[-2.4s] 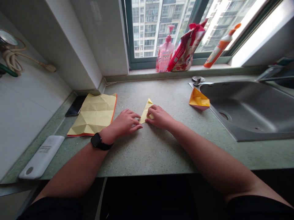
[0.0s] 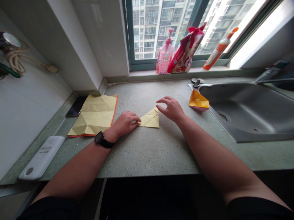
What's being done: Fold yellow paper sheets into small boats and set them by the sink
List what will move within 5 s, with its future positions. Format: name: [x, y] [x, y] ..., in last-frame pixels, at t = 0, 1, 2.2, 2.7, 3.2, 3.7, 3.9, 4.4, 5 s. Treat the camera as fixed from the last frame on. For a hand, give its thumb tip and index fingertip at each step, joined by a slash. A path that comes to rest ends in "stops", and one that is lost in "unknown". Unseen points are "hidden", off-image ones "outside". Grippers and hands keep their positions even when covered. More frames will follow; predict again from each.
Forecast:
small folded yellow paper: [151, 119] [146, 114] [145, 100] [148, 99] [152, 104] [144, 114] [144, 115] [145, 119] [145, 121]
left hand: [139, 123]/[140, 124] [136, 119]/[138, 115] [135, 108]/[131, 110] [138, 115]/[136, 117] [144, 125]/[148, 122] [143, 118]/[139, 103] [140, 115]/[139, 105] [136, 119]/[142, 115] [141, 120]/[142, 120]
right hand: [157, 106]/[155, 105] [152, 121]/[153, 121] [151, 106]/[153, 107] [147, 107]/[149, 101] [149, 112]/[147, 106] [148, 114]/[142, 104] [149, 112]/[143, 105] [153, 115]/[147, 114] [148, 118]/[147, 119]

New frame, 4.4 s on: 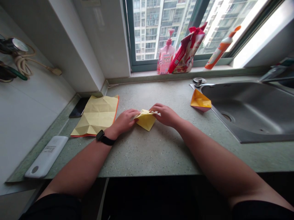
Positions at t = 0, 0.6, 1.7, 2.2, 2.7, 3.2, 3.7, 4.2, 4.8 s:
left hand: [137, 120]/[143, 116] [142, 121]/[143, 121] [145, 128]/[145, 116] [146, 128]/[146, 114] [146, 128]/[146, 113] [146, 129]/[145, 113] [146, 129]/[144, 112] [144, 133]/[144, 130] [140, 122]/[141, 124]
right hand: [154, 115]/[148, 114] [149, 118]/[149, 120] [145, 129]/[143, 113] [145, 128]/[143, 113] [145, 127]/[143, 111] [145, 127]/[144, 112] [146, 127]/[144, 112] [146, 127]/[145, 113] [146, 123]/[144, 121]

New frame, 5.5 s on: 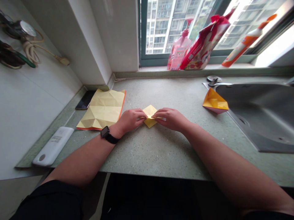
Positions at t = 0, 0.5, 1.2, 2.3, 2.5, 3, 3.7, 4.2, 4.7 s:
small folded yellow paper: [150, 117] [152, 125] [152, 126] [152, 125] [152, 125] [153, 125] [155, 125] stops
left hand: [145, 119]/[148, 120] [147, 118]/[148, 119] [147, 118]/[146, 117] [141, 123]/[146, 128] [136, 121]/[141, 127] [145, 122]/[150, 123] [150, 128]/[153, 127] [150, 129]/[153, 127] [151, 129]/[155, 125]
right hand: [156, 120]/[152, 120] [155, 119]/[161, 123] [154, 117]/[150, 115] [153, 121]/[151, 115] [152, 121]/[152, 115] [152, 121]/[151, 115] [156, 124]/[151, 112] [165, 124]/[159, 110] [157, 118]/[156, 115]

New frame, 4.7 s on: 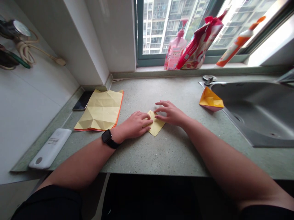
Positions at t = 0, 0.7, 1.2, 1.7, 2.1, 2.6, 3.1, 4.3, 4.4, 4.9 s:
small folded yellow paper: [155, 123] [152, 115] [150, 116] [151, 113] [153, 114] [152, 106] [158, 105] [149, 113] stops
left hand: [150, 129]/[154, 125] [148, 116]/[146, 108] [148, 116]/[146, 116] [147, 115]/[145, 115] [148, 116]/[146, 103] [142, 109]/[141, 110] [143, 109]/[140, 109] [141, 118]/[145, 117] [141, 120]/[145, 118] [142, 121]/[147, 120]
right hand: [155, 118]/[154, 115] [156, 111]/[157, 113] [154, 116]/[150, 108] [152, 118]/[152, 98] [155, 117]/[148, 102] [158, 110]/[166, 85] [156, 110]/[157, 106] [159, 114]/[156, 115] [159, 116]/[155, 116] [153, 121]/[150, 117]

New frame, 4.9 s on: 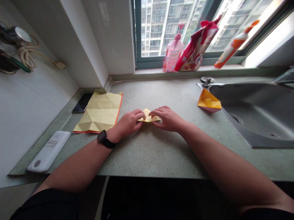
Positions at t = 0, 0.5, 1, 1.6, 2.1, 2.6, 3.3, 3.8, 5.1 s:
left hand: [141, 122]/[145, 121] [146, 122]/[147, 123] [144, 121]/[141, 119] [146, 124]/[145, 123] [146, 125]/[148, 126] [145, 129]/[147, 129] [145, 123]/[147, 123] [146, 129]/[148, 129] [146, 130]/[149, 128]
right hand: [152, 123]/[149, 119] [153, 121]/[155, 124] [152, 119]/[153, 120] [151, 118]/[147, 117] [150, 121]/[148, 117] [149, 122]/[148, 117] [148, 122]/[148, 117] [149, 124]/[148, 117] [157, 113]/[154, 107]

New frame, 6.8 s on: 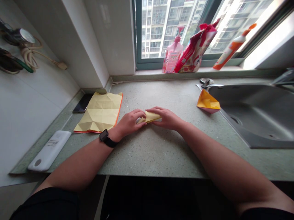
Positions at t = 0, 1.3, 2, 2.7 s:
small folded yellow paper: [150, 117] [148, 111] [148, 110] [148, 113]
left hand: [146, 124]/[146, 121] [148, 118]/[146, 107] [141, 113]/[142, 107] [141, 111]/[142, 110]
right hand: [151, 122]/[144, 112] [148, 117]/[146, 108] [153, 111]/[148, 103] [153, 111]/[149, 111]

